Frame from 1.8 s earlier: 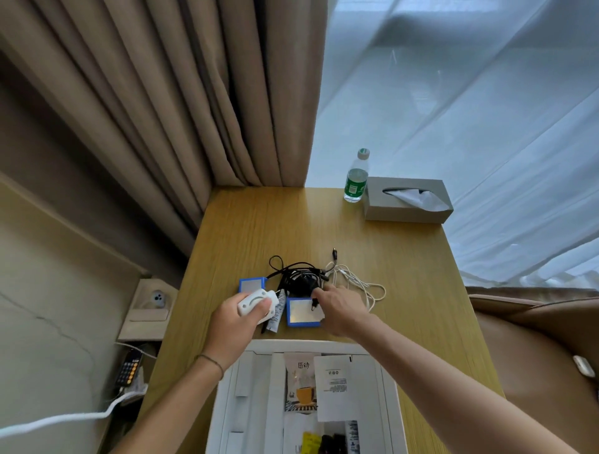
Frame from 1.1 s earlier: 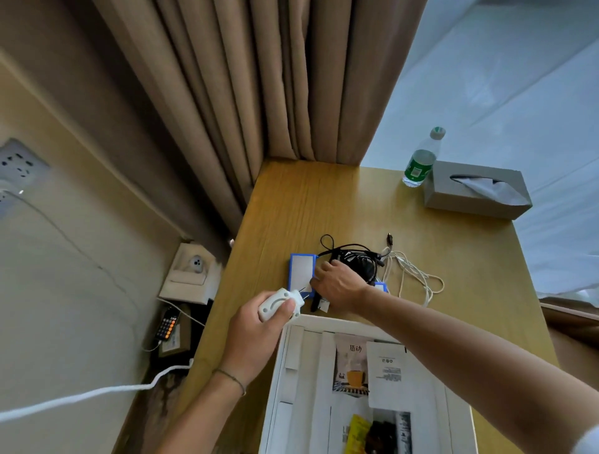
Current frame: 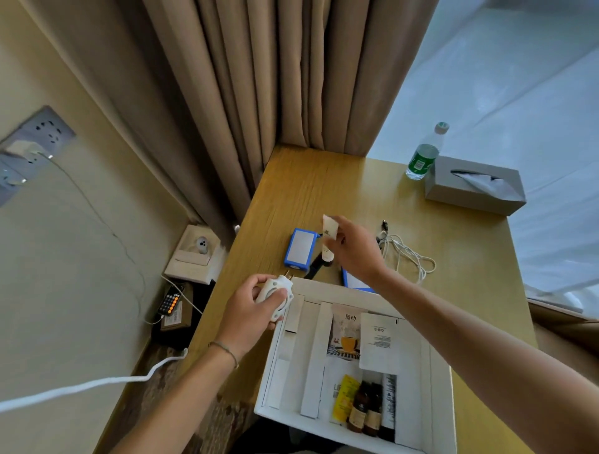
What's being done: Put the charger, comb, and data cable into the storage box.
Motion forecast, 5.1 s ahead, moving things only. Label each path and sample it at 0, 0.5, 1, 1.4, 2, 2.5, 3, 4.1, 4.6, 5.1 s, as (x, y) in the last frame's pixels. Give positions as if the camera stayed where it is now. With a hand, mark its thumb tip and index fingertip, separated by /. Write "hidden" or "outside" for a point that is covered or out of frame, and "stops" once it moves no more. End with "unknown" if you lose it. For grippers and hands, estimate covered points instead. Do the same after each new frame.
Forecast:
white plug charger: (275, 294) (271, 300) (281, 312) (310, 314) (323, 318) hidden hidden (310, 320) stops
white tube with black cap: (328, 238) (311, 350) (300, 373) (291, 372) stops
black comb: (315, 266) (315, 266) (315, 266) (315, 266) (315, 266) (315, 266) (315, 266) (305, 282) (322, 270) (365, 213)
left hand: (283, 289)/(279, 280) (275, 290)/(273, 283) (288, 308)/(279, 294) (314, 327)/(310, 305) (316, 324)/(316, 305) (318, 322)/(307, 311) (325, 293)/(324, 298) (320, 252)/(320, 244) (331, 247)/(328, 249) (358, 204)/(353, 216)
right hand: (326, 238)/(326, 223) (311, 317)/(305, 335) (302, 346)/(301, 347) (324, 350)/(313, 332) (353, 352)/(341, 346) (343, 360)/(328, 354) (351, 313)/(335, 310) (375, 266)/(364, 262) (402, 258)/(390, 253) (415, 251)/(418, 243)

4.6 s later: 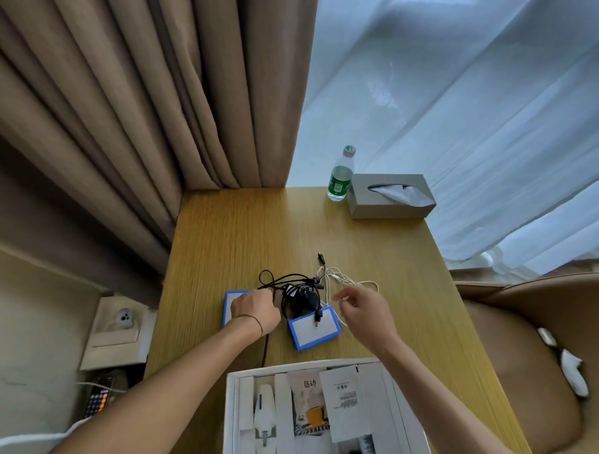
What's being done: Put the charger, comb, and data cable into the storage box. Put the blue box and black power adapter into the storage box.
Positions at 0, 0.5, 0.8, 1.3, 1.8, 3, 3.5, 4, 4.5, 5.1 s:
black comb: (267, 339) (290, 282) (300, 319) (317, 386) (316, 418) (319, 414) stops
white data cable: (343, 284) (345, 293) (342, 295) (347, 282) (366, 278) (340, 383) (319, 409) (321, 452) outside outside
left hand: (271, 305)/(267, 308) (285, 268)/(282, 282) (300, 303)/(296, 303) (316, 367)/(315, 380) (319, 398)/(317, 409) (314, 300)/(322, 344) (288, 374)/(312, 376) (284, 425)/(297, 434) (304, 435)/(310, 436) (251, 318)/(251, 309)
right hand: (346, 303)/(333, 301) (356, 284)/(357, 273) (359, 284)/(359, 294) (360, 273)/(360, 282) (385, 256)/(379, 264) (324, 389)/(332, 313) (350, 449)/(345, 431) (371, 447)/(366, 439) (346, 430)/(335, 402) (344, 333)/(323, 333)

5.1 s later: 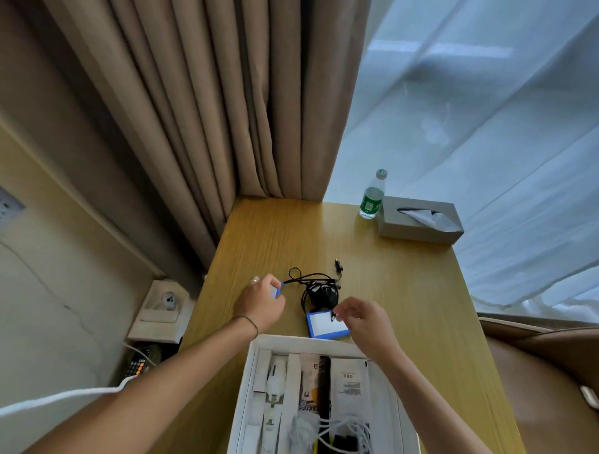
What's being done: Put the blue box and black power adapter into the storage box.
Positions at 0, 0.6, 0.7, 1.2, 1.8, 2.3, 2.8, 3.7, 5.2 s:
blue box with black lead: (273, 293) (271, 302) (270, 301) (275, 281) (309, 316) (316, 390) (312, 376) (327, 372) (330, 374)
left hand: (277, 295)/(278, 289) (281, 299)/(263, 279) (281, 297)/(265, 281) (288, 281)/(272, 256) (307, 319)/(301, 297) (289, 348)/(312, 361) (308, 379)/(306, 359) (311, 393)/(310, 356) (332, 388)/(333, 391)
right hand: (353, 320)/(334, 316) (341, 321)/(329, 317) (341, 320)/(329, 316) (350, 304)/(335, 295) (334, 326)/(326, 340) (333, 386)/(342, 418) (332, 419)/(361, 444) (331, 420)/(332, 422) (358, 364)/(350, 353)

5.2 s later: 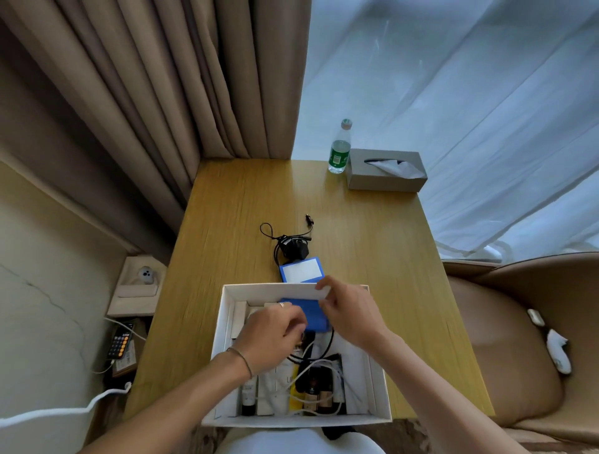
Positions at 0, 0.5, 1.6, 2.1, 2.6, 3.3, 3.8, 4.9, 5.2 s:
blue box with black lead: (301, 271) (301, 271) (306, 268) (302, 251) (294, 282) (302, 377) (280, 395) (278, 387) (278, 387)
left hand: (303, 322)/(303, 325) (292, 257)/(298, 259) (302, 279)/(297, 261) (301, 269)/(298, 232) (259, 216)/(276, 234) (277, 287)/(287, 295) (276, 318)/(284, 323) (294, 342)/(303, 338) (302, 337)/(312, 328)
right hand: (325, 300)/(318, 291) (342, 249)/(336, 233) (348, 255)/(340, 252) (314, 238)/(309, 237) (306, 264)/(303, 256) (314, 371)/(305, 357) (293, 390)/(284, 372) (328, 341)/(329, 324) (329, 325)/(321, 315)

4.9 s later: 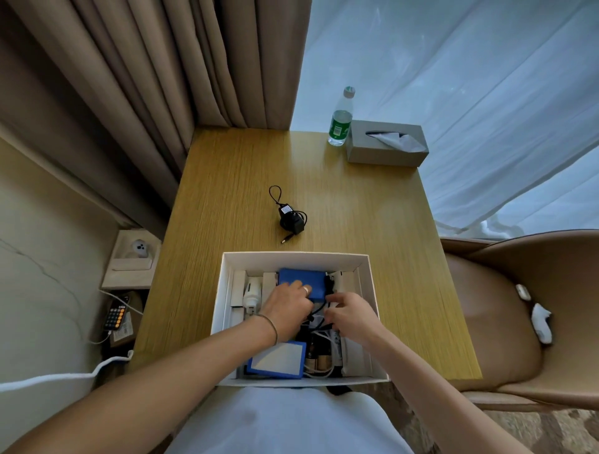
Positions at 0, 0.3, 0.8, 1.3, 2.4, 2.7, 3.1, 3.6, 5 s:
black power adapter: (291, 219) (291, 219) (291, 219) (291, 219) (295, 212) (295, 223) (294, 218) (275, 198) (311, 303)
left hand: (293, 310)/(302, 306) (302, 305)/(311, 297) (286, 226)/(296, 222) (268, 206)/(289, 199) (287, 213)/(293, 197) (288, 223)/(292, 206) (285, 223)/(289, 206) (274, 204)/(264, 198) (272, 289)/(290, 270)
right hand: (328, 309)/(328, 294) (329, 294)/(321, 284) (331, 226)/(317, 222) (324, 206)/(316, 202) (319, 217)/(310, 187) (306, 219)/(296, 218) (324, 230)/(317, 237) (307, 244)/(307, 259) (300, 292)/(299, 286)

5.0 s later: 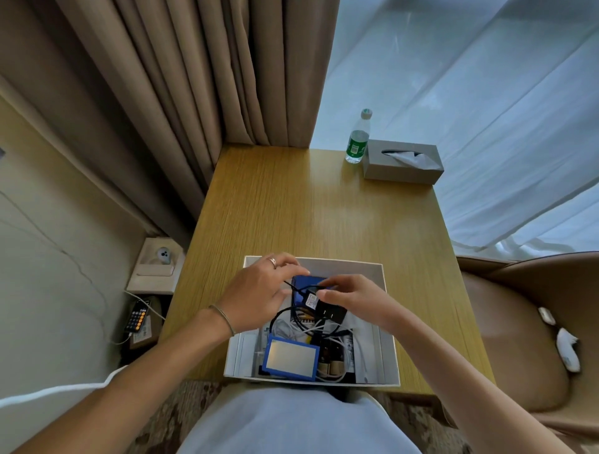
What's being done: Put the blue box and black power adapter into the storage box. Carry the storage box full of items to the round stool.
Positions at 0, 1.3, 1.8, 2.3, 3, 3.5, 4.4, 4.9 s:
white plug charger: (269, 299) (269, 299) (271, 298) (285, 272) (330, 334) outside hidden hidden
white data cable: (318, 339) (318, 339) (322, 341) (329, 331) (329, 426) outside outside hidden
blue box with black lead: (307, 288) (307, 288) (319, 290) (334, 276) (375, 382) outside hidden hidden
blue box with black lead: (290, 359) (290, 359) (290, 360) (292, 338) (293, 401) outside outside hidden
black power adapter: (326, 306) (336, 315) (341, 312) (346, 302) (362, 431) outside hidden hidden
white storage box: (314, 320) (308, 324) (302, 326) (319, 313) (339, 398) outside outside hidden
left hand: (290, 289)/(307, 272) (239, 297)/(229, 318) (243, 308)/(236, 331) (257, 273)/(246, 293) (299, 317)/(276, 331) outside unknown
right hand: (316, 293)/(315, 289) (376, 307)/(392, 329) (386, 313)/(401, 335) (401, 317)/(407, 343) outside outside unknown

